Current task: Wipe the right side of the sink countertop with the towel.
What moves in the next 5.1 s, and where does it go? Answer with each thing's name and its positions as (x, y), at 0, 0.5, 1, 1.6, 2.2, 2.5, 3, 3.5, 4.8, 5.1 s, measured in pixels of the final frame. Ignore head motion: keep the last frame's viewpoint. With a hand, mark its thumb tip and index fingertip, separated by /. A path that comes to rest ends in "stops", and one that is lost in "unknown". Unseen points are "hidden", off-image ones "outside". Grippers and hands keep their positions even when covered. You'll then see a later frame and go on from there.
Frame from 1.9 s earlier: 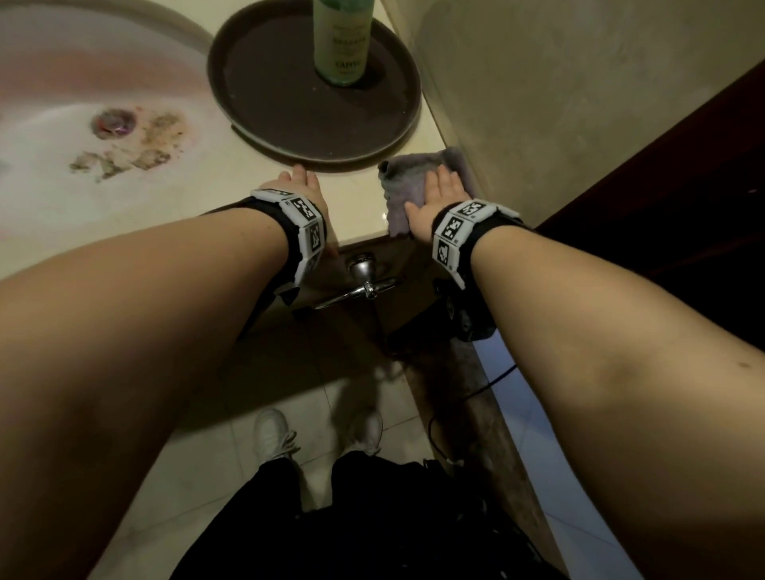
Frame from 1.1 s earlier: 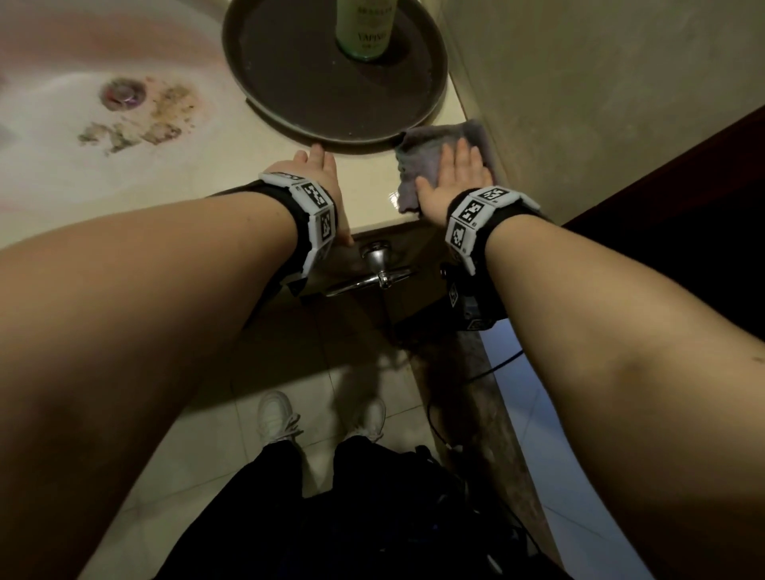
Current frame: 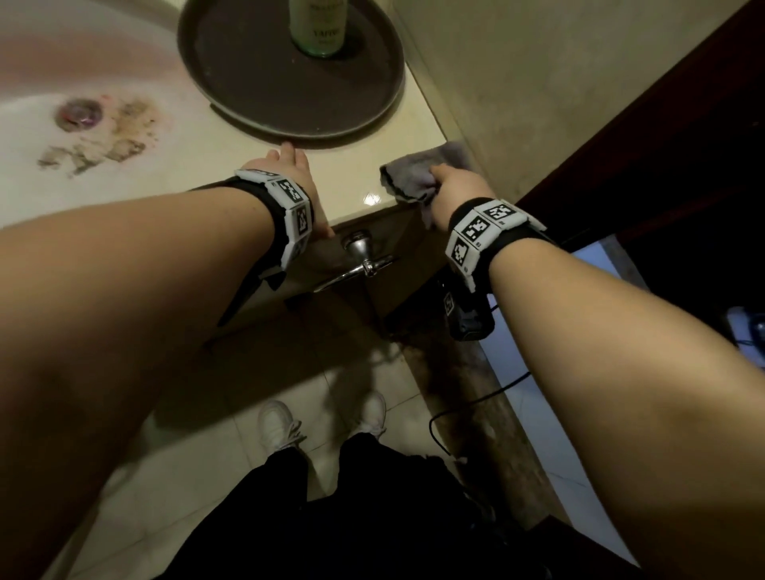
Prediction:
gray-purple towel: (423, 176) (406, 134) (419, 168) (401, 167) (402, 164) (394, 183) (407, 139) (416, 159) (409, 131) (415, 163)
left hand: (332, 234)/(295, 145) (334, 234)/(296, 146) (331, 233)/(296, 144) (330, 234)/(299, 143) (329, 229)/(299, 145) (331, 232)/(300, 143) (312, 201)/(305, 152) (310, 210)/(302, 152) (314, 233)/(297, 150) (317, 236)/(302, 155)
right hand: (442, 193)/(440, 175) (391, 154)/(417, 112) (415, 185)/(432, 150) (395, 184)/(410, 148) (386, 179)/(413, 145) (380, 198)/(407, 164) (392, 150)/(416, 119) (410, 170)/(431, 139) (395, 143)/(415, 111) (408, 175)/(428, 140)

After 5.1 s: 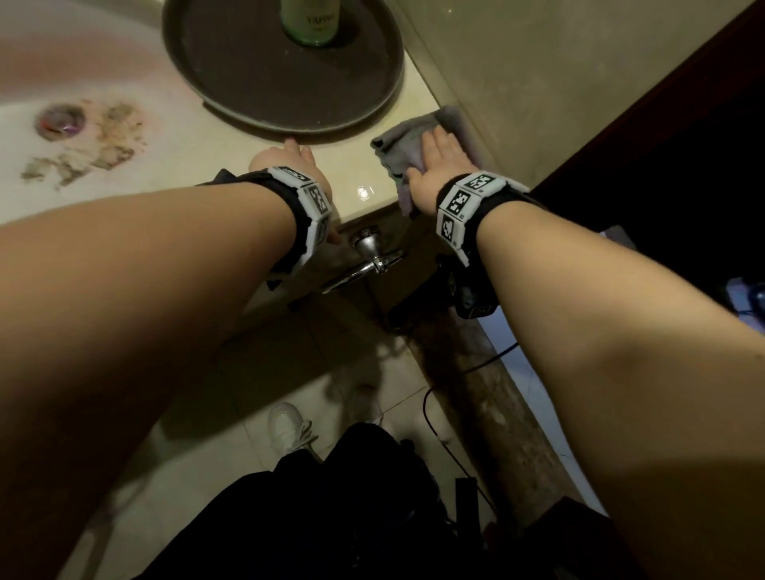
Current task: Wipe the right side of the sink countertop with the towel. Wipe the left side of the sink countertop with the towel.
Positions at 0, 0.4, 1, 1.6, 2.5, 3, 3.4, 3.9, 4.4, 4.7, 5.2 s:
gray-purple towel: (422, 153) (401, 178) (381, 196) (197, 179) outside outside outside outside outside outside outside
left hand: (325, 236)/(303, 152) (348, 180)/(306, 167) (343, 191)/(342, 180) (127, 154)/(140, 133) outside outside outside outside outside outside outside
right hand: (416, 166)/(433, 128) (407, 193)/(408, 169) (401, 157)/(396, 146) (221, 124)/(218, 115) outside outside outside outside outside outside outside

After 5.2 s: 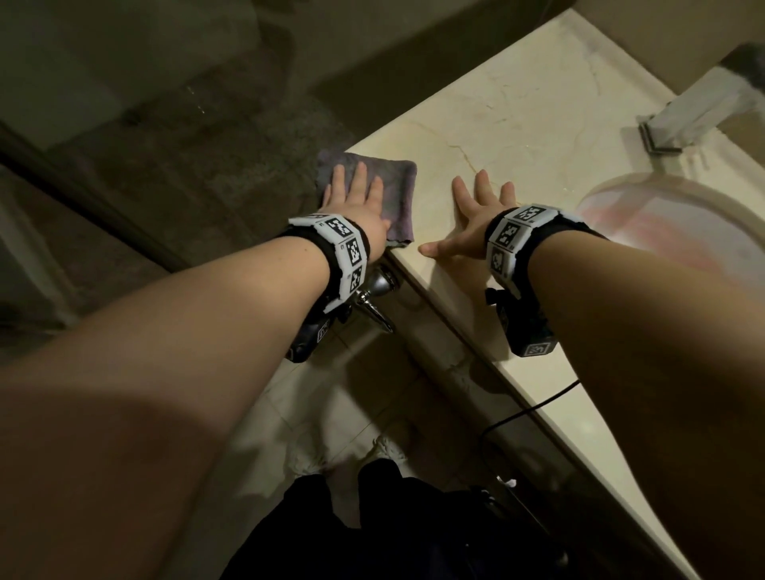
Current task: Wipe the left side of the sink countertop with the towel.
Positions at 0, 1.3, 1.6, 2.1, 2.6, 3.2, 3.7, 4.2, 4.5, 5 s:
gray-purple towel: (368, 196) (368, 186) (390, 165) (377, 186) (393, 184) (400, 191) (408, 217) (429, 166) (379, 172) (370, 177)
left hand: (382, 216)/(373, 173) (380, 206)/(373, 162) (397, 187)/(396, 139) (388, 207)/(381, 159) (404, 207)/(403, 161) (411, 217)/(413, 171) (421, 243)/(422, 196) (439, 188)/(438, 150) (380, 185)/(382, 150) (363, 187)/(367, 153)
right hand: (418, 251)/(456, 180) (417, 250)/(459, 182) (417, 250)/(457, 184) (417, 250)/(457, 181) (420, 254)/(456, 183) (418, 250)/(469, 176) (453, 261)/(498, 186) stops

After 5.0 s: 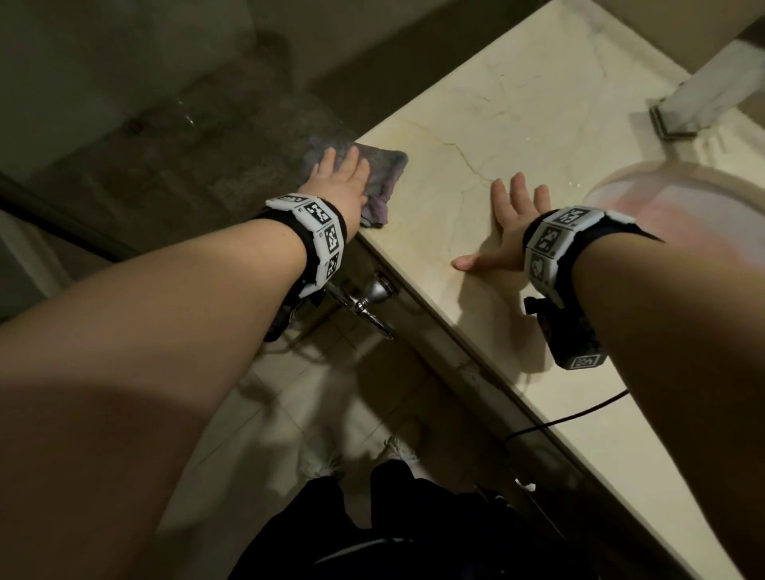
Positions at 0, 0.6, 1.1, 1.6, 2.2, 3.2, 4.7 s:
gray-purple towel: (362, 181) (409, 149) (500, 10) outside outside (587, 24) (571, 15)
left hand: (356, 192)/(359, 155) (390, 176)/(408, 132) outside outside outside (581, 47)/(592, 27) (568, 27)/(577, 2)
right hand: (452, 265)/(498, 182) (449, 263)/(491, 181) (562, 169)/(610, 115) (619, 89)/(675, 48) (588, 82)/(636, 49) (579, 103)/(632, 69) (575, 104)/(623, 79)

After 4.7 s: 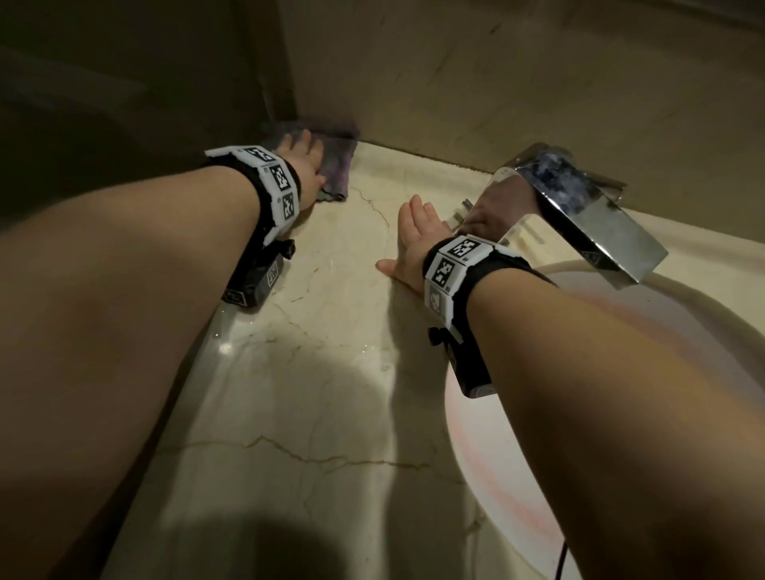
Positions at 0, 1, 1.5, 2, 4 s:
gray-purple towel: (316, 159) hidden hidden (349, 170) (371, 169)

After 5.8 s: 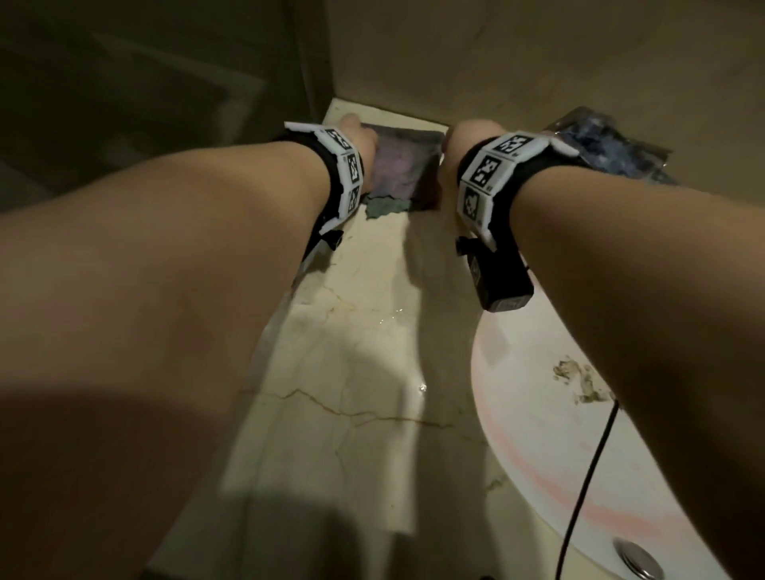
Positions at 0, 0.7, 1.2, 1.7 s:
gray-purple towel: (400, 167) (390, 177) (456, 115) outside
left hand: (364, 180)/(363, 152) (361, 167)/(361, 149) (411, 111)/(398, 82) outside
right hand: (447, 167)/(451, 154) (421, 162)/(427, 142) (508, 87)/(507, 65) outside

